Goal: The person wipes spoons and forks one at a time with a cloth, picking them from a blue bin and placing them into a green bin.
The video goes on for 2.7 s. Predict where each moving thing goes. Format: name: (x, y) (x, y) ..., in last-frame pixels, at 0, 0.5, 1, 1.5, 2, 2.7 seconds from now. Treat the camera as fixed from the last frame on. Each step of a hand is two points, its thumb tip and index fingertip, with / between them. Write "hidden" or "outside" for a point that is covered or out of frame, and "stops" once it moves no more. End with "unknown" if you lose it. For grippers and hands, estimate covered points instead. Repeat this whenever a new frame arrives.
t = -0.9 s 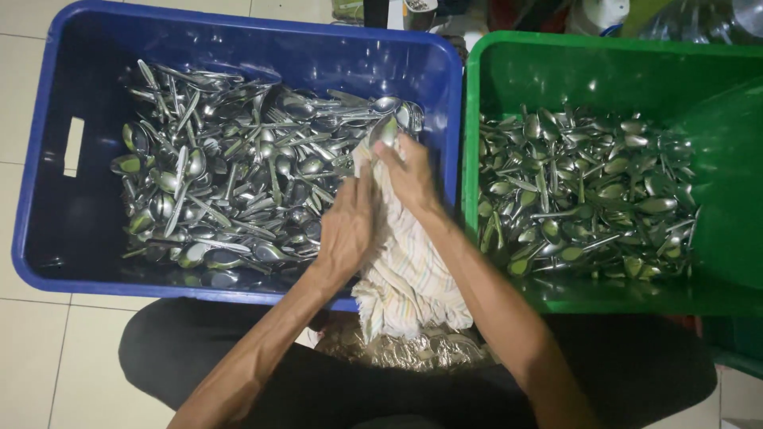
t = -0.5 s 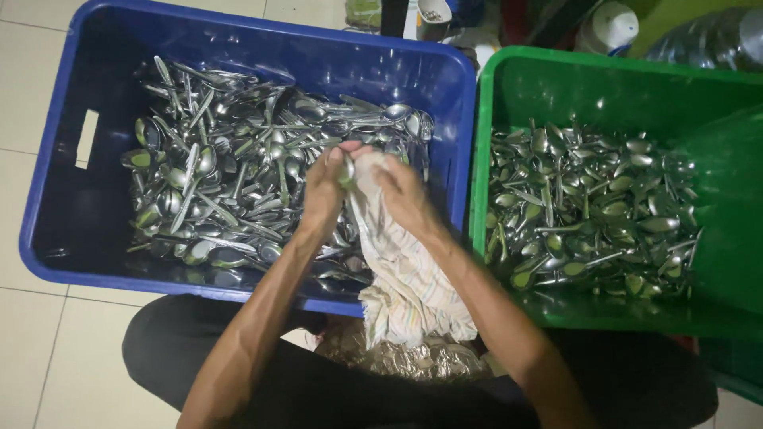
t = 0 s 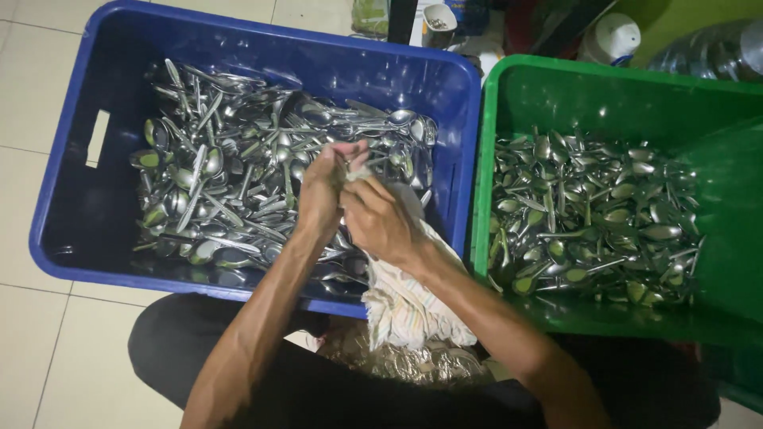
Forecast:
white striped cloth: (411, 280) (404, 278) (402, 280) (398, 280) (416, 265) (415, 247)
metal spoon: (353, 170) (347, 161) (340, 152) (314, 144) (377, 172) (375, 177)
left hand: (325, 150)/(354, 149) (342, 149)/(351, 157) (322, 154)/(383, 165) (316, 152)/(338, 150) (367, 184)/(383, 196) (367, 193)/(370, 170)
right hand: (348, 203)/(336, 194) (360, 196)/(356, 201) (356, 189)/(357, 189) (354, 198)/(352, 201) (381, 153)/(381, 151) (418, 135)/(411, 136)

